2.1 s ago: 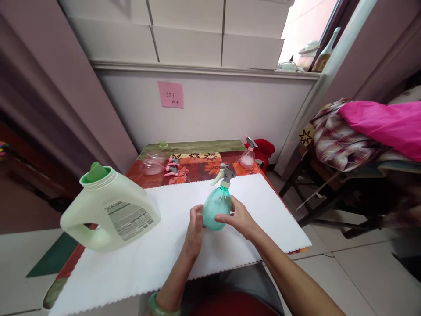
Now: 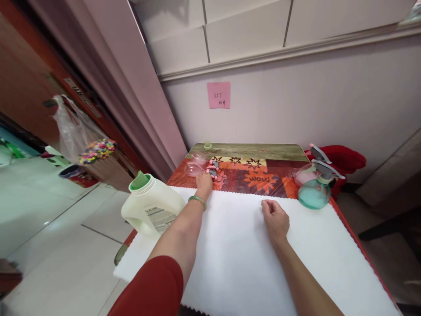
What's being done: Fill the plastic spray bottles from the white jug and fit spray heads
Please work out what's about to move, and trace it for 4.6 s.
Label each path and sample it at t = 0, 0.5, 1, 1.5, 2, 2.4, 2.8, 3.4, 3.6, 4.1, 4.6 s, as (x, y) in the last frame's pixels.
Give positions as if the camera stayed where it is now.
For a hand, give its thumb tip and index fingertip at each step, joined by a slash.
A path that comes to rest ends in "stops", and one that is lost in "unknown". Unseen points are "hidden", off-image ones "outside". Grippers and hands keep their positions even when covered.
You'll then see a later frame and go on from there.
translucent pink bottle: hidden (242, 206) (251, 219) (256, 233) (259, 242) (249, 252) (222, 237) (236, 199) (238, 197) (241, 198) (241, 198)
pink and grey spray head: hidden (259, 183) (277, 197) (285, 205) (281, 208) (285, 209) (301, 202) (282, 201) (277, 200) (282, 204) (282, 205)
right hand: (265, 202)/(263, 205) (256, 203)/(256, 192) (271, 199)/(265, 200) (278, 204)/(271, 210) (277, 207)/(268, 212) (287, 205)/(275, 213) (299, 195)/(290, 203) (282, 197)/(282, 207) (281, 197)/(278, 205) (283, 204)/(289, 212) (288, 205)/(293, 207)

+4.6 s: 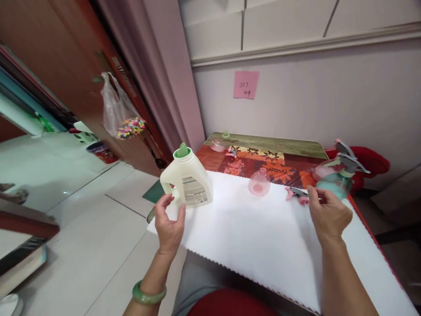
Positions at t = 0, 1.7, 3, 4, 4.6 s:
white jug with green spout: (187, 180) (209, 174) (203, 172) (204, 168) (204, 166)
left hand: (184, 203)/(171, 195) (195, 182)/(194, 175) (201, 188)/(190, 171) (202, 185)/(192, 167) (203, 183)/(193, 166)

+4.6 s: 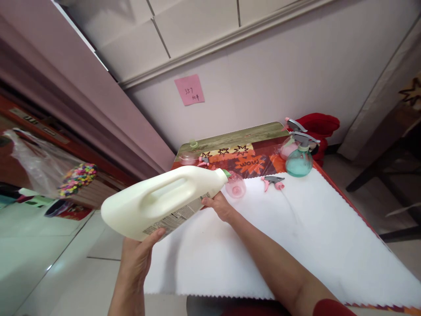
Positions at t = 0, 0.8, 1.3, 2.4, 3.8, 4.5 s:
white jug with green spout: (164, 203) (162, 201) (162, 200) (156, 203) stops
left hand: (165, 226)/(153, 206) (164, 226)/(152, 205) (162, 224)/(154, 205) (159, 227)/(149, 209) stops

